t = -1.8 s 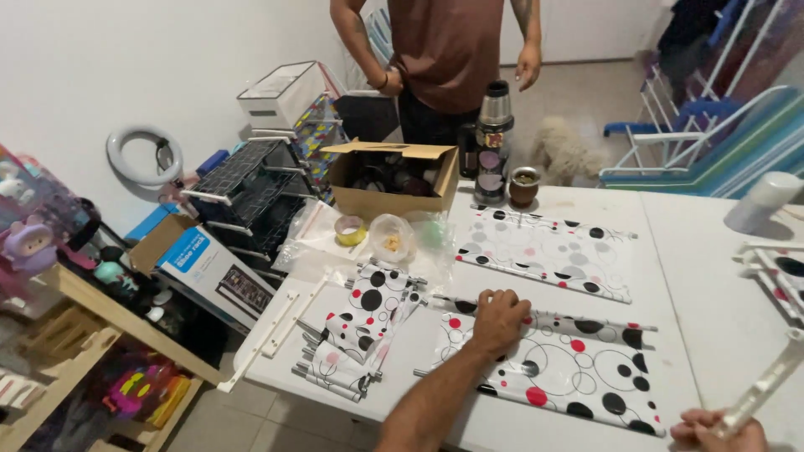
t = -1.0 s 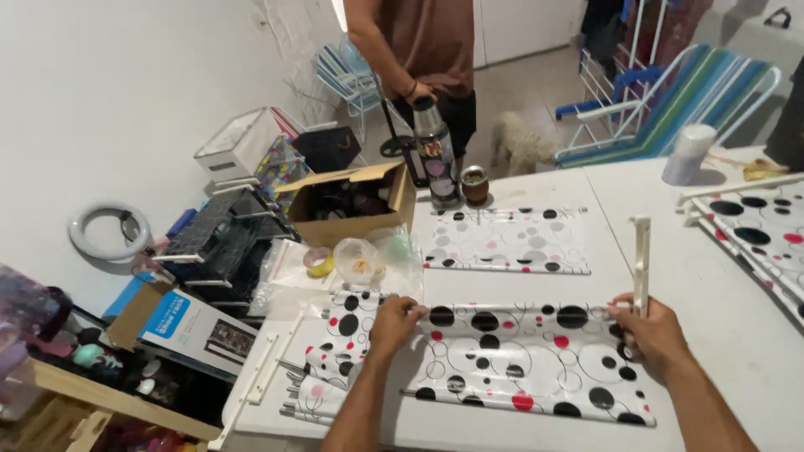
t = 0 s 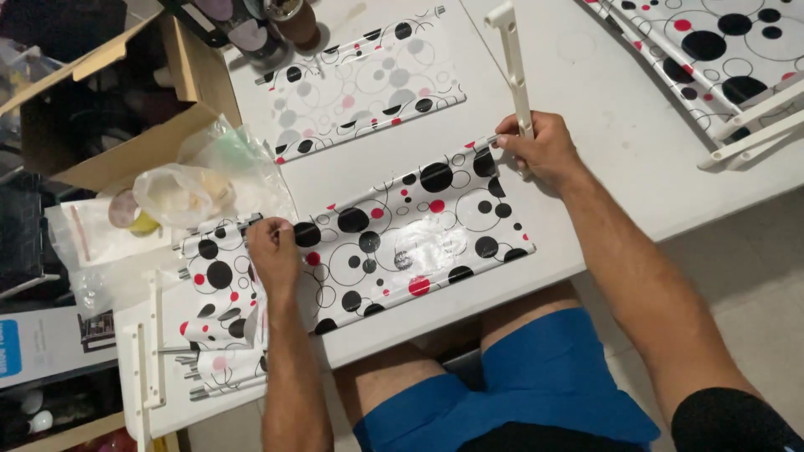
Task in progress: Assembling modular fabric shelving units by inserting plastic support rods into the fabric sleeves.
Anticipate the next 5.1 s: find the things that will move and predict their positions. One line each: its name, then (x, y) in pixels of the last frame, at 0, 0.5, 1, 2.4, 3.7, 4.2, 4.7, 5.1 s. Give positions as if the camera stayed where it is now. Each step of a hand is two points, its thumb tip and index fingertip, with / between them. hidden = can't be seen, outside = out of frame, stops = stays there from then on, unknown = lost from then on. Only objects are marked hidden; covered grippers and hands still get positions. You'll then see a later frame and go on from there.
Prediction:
dotted fabric shelf panel with metal rods: (408, 237) (410, 230) (411, 221) (410, 233) (425, 227) (424, 224) (416, 227) (408, 229)
white plastic side bracket: (518, 78) (521, 74) (505, 177) (536, 175) (544, 187) (547, 191) (541, 194) (540, 196)
left hand: (290, 227)/(285, 223) (456, 151)/(454, 150) (446, 133)/(448, 131) (474, 145)/(472, 153) (469, 141)/(476, 148) (467, 142)/(475, 146) (463, 143)/(474, 148) (463, 147)/(474, 149)
right hand: (497, 144)/(497, 134) (520, 109)/(500, 122) (519, 123)/(505, 116) (516, 128)/(494, 112) (516, 121)/(497, 105) (510, 127)/(496, 109) (508, 133)/(502, 117) (507, 136)/(503, 119)

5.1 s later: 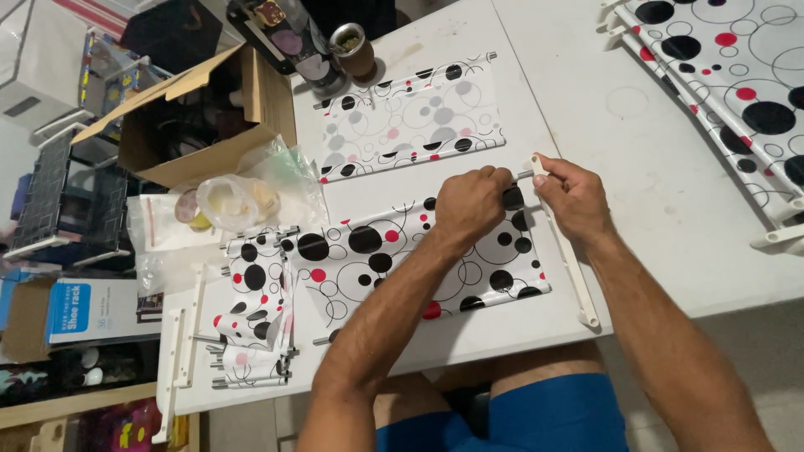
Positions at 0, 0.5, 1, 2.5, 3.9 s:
dotted fabric shelf panel with metal rods: (427, 259) (431, 258) (444, 255) (433, 258) (433, 263)
white plastic side bracket: (565, 245) (568, 250) (564, 220) (560, 240) (558, 253)
left hand: (491, 188)/(502, 190) (504, 183)/(512, 186) (375, 325)/(367, 309) (327, 315)/(319, 307) (329, 312)/(322, 303)
right hand: (538, 182)/(537, 164) (539, 175)/(537, 153) (543, 183)/(560, 147) (563, 306)/(584, 270) (560, 323)/(581, 278)

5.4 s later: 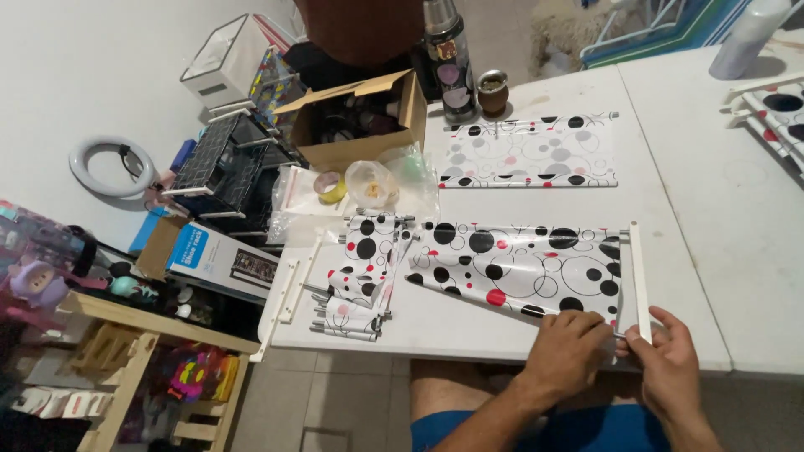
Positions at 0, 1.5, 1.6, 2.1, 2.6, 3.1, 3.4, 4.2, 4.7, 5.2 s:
dotted fabric shelf panel with metal rods: (521, 272) (516, 268) (516, 268) (516, 268) (516, 268) (516, 268) (516, 268) (516, 268) (512, 254) (515, 254)
white plastic side bracket: (639, 282) hidden (607, 271) (607, 271) (607, 271) (607, 271) (607, 271) (641, 251) (641, 236) (643, 240)
left hand: (600, 364)/(613, 330) (340, 198)/(402, 136) (387, 222)/(442, 174) (323, 300)/(324, 229) (367, 335)/(416, 319) (379, 313)/(414, 348) (313, 214)/(381, 168) (552, 330)/(546, 302) (625, 310)/(624, 311) (634, 302)/(629, 311)

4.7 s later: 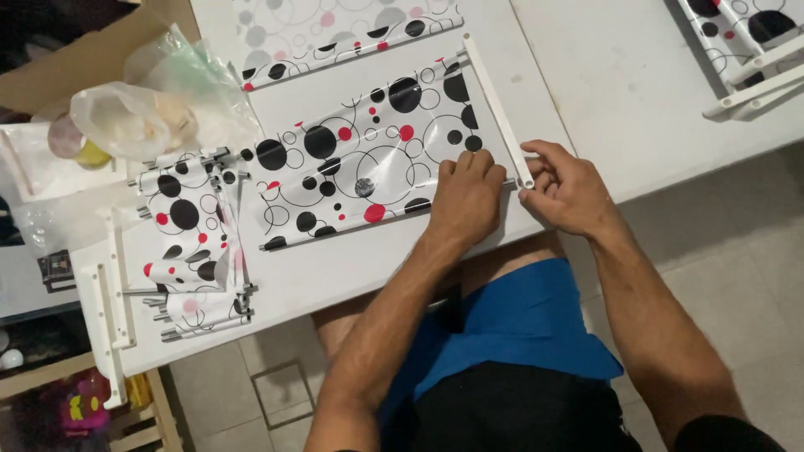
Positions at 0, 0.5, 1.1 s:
right hand: (524, 194)/(525, 148) (529, 192)/(527, 150) (535, 182)/(529, 149)

